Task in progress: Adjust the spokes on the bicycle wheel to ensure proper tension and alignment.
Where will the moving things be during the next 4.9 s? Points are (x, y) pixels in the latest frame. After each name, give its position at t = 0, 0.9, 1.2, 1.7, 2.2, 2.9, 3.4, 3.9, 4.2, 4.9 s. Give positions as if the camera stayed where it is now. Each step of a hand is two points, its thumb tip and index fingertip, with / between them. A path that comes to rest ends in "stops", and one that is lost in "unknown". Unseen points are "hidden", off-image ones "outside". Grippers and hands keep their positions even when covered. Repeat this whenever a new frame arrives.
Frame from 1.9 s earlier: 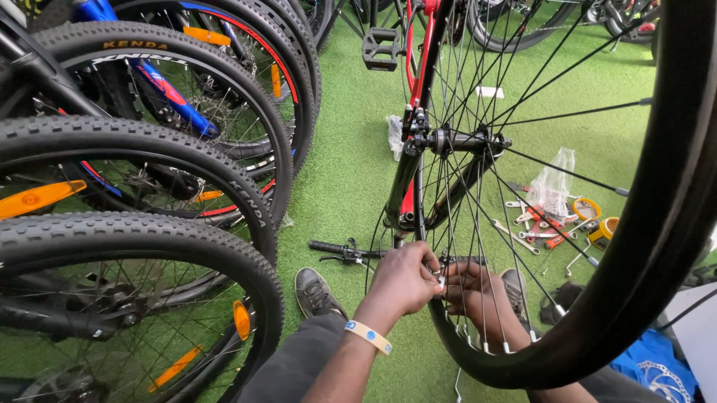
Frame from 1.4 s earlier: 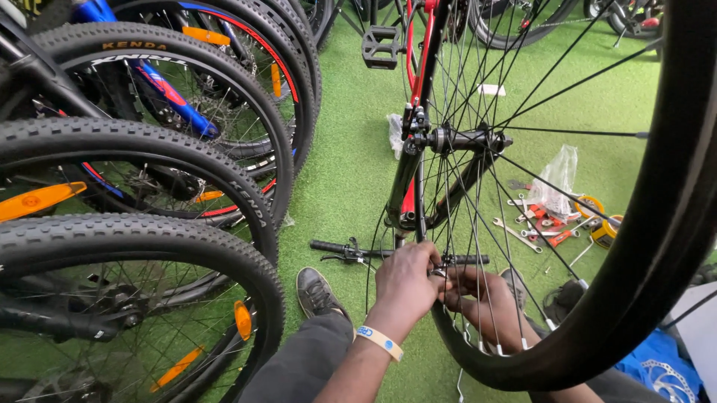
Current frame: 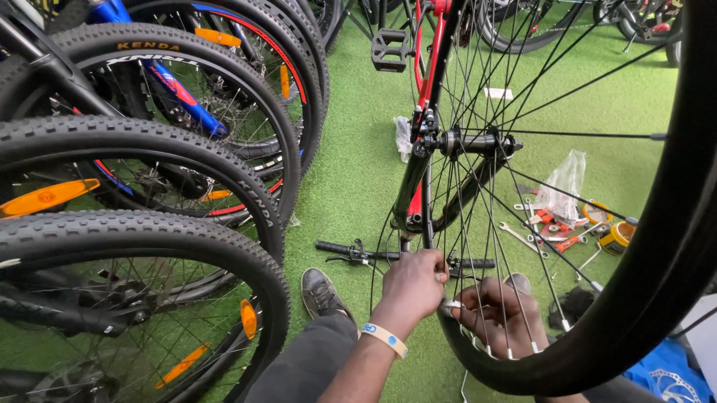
small round silver spoke wrench: (450, 306) (453, 286) (450, 286) (448, 286) (449, 286) (443, 278) (449, 281) (442, 276) stops
left hand: (438, 287)/(443, 279) (443, 287)/(439, 281) (442, 283)/(436, 275) (437, 286)/(437, 275) (442, 291)/(440, 281) (443, 287)/(439, 272) (449, 279)/(433, 268) (453, 283)/(437, 266) (449, 281)/(441, 273) (451, 281)/(443, 269)
right hand: (452, 316)/(466, 313) (447, 284)/(446, 274) (444, 283)/(441, 274) (449, 290)/(449, 276) (447, 293)/(445, 278) (444, 290)/(442, 285) (445, 296)/(439, 281) (444, 289)/(444, 281) (441, 292)/(441, 280) (441, 280)/(443, 267)

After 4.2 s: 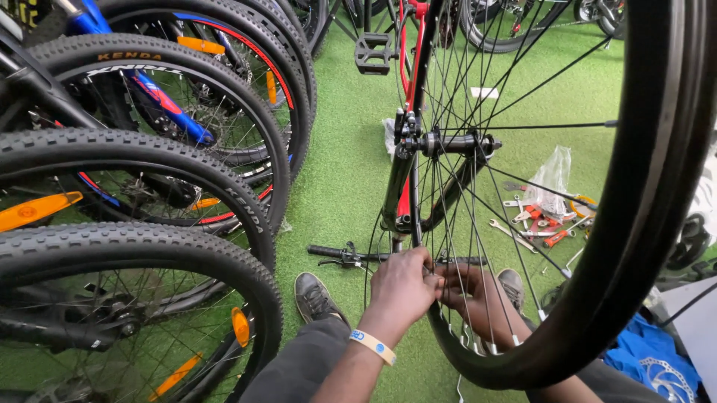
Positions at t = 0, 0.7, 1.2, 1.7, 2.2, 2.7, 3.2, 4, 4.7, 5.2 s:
small round silver spoke wrench: (432, 276) (432, 272) (440, 279) (440, 270) (441, 262) (439, 266) (442, 270) (432, 275) (433, 253) (449, 284)
left hand: (438, 281)/(430, 273) (440, 281)/(432, 269) (446, 270)/(434, 264) (443, 260)/(444, 249) (432, 259)/(448, 251) (446, 267)/(440, 264) (428, 266)/(439, 260) (430, 268)/(440, 259) (438, 261)/(436, 253) (450, 289)/(443, 292)
right hand: (432, 292)/(431, 280) (431, 280)/(434, 267) (432, 271)/(433, 264) (431, 274)/(433, 263) (446, 266)/(448, 254) (436, 270)/(446, 256) (431, 281)/(446, 269) (428, 276)/(439, 264) (427, 260)/(429, 246) (441, 286)/(451, 268)

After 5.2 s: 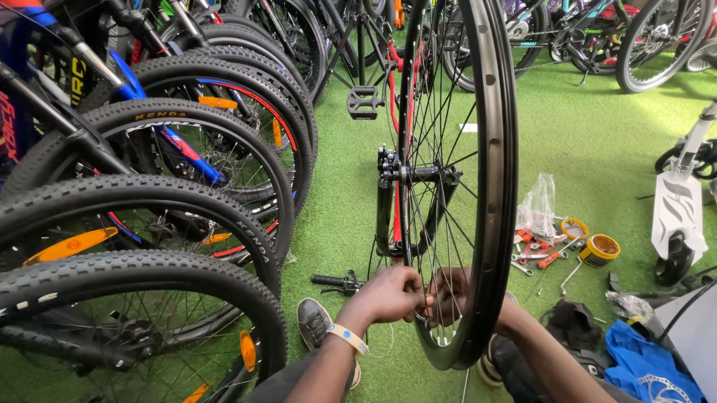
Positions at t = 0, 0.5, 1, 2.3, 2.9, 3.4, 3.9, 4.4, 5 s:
small round silver spoke wrench: (427, 305) (421, 281) (423, 285) (429, 313) (423, 301) (418, 298) (418, 307) stops
left hand: (424, 306)/(419, 310) (409, 297)/(411, 261) (414, 303)/(416, 277) (431, 318)/(431, 313) (418, 306)/(427, 297) (414, 305)/(420, 288) (402, 315)/(411, 304) (400, 318)/(413, 306) (407, 317)/(413, 308)
right hand: (422, 308)/(432, 291) (426, 287)/(421, 274) (429, 272)/(427, 255) (543, 233)/(548, 238) (458, 258)/(457, 260) (422, 306)/(425, 294) (428, 316)/(430, 299) (419, 317)/(423, 305) (425, 315)/(425, 304)

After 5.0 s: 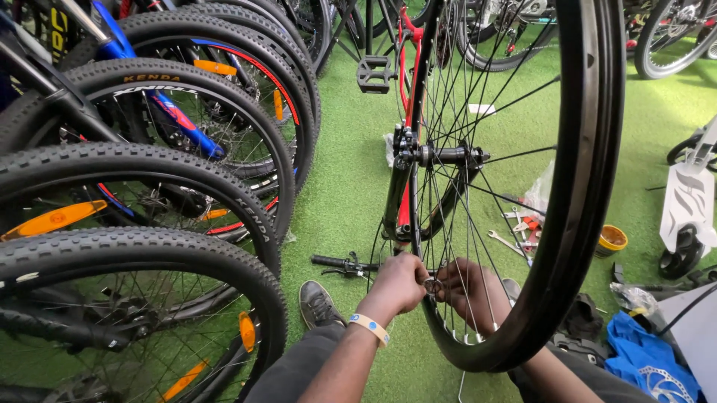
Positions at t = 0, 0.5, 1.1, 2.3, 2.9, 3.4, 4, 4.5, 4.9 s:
left hand: (423, 294)/(428, 286) (431, 293)/(429, 280) (425, 271)/(427, 275) (422, 284)/(422, 276) (425, 292)/(426, 280) (428, 293)/(426, 288) (423, 296)/(423, 290) (416, 300)/(427, 285) (417, 292)/(428, 282)
right hand: (438, 293)/(439, 282) (441, 290)/(429, 280) (436, 288)/(437, 284) (437, 281)/(427, 272) (442, 282)/(432, 277) (437, 296)/(434, 275) (429, 299)/(435, 286) (430, 301)/(438, 282) (456, 280)/(441, 272)

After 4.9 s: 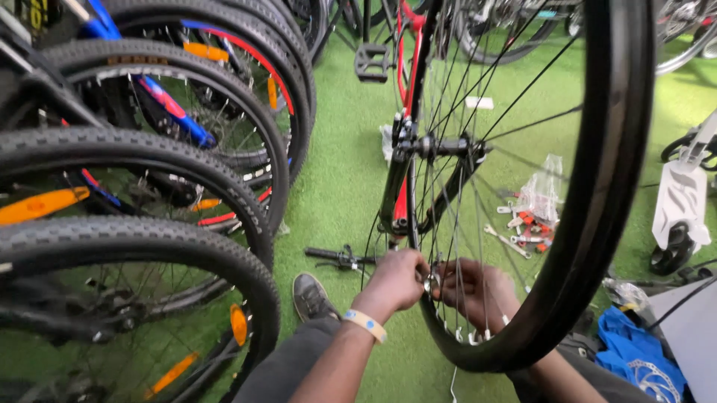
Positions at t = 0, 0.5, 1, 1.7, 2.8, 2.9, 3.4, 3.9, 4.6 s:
small round silver spoke wrench: (430, 283) (431, 278) (428, 280) (433, 282) (445, 279) (441, 278) (436, 282) stops
left hand: (418, 291)/(428, 281) (416, 296)/(426, 278) (425, 289)/(425, 283) (425, 281)/(422, 266) (418, 286)/(426, 269) (426, 287)/(426, 281) (410, 291)/(419, 277) (426, 287)/(426, 281) (441, 293)/(423, 276)
right hand: (456, 278)/(441, 270) (429, 296)/(444, 280) (443, 271)/(436, 273) (431, 291)/(429, 272) (442, 281)/(445, 270) (439, 277)/(437, 271) (436, 286)/(430, 271) (434, 295)/(434, 270) (442, 301)/(427, 277)

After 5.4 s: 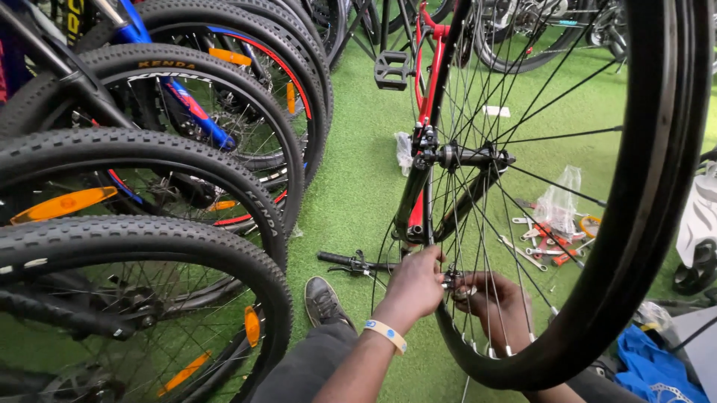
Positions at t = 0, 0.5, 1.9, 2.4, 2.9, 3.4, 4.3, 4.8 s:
left hand: (436, 291)/(447, 267) (444, 292)/(442, 280) (436, 289)/(440, 282) (435, 283)/(438, 278) (436, 285)/(441, 275) (437, 295)/(444, 288) (454, 289)/(438, 284) (454, 286)/(440, 275)
right hand: (468, 299)/(460, 285) (443, 290)/(452, 276) (444, 306)/(445, 286) (446, 303)/(452, 289) (447, 309)/(449, 288) (442, 304)/(444, 287) (455, 297)/(454, 286) (447, 297)/(452, 288)

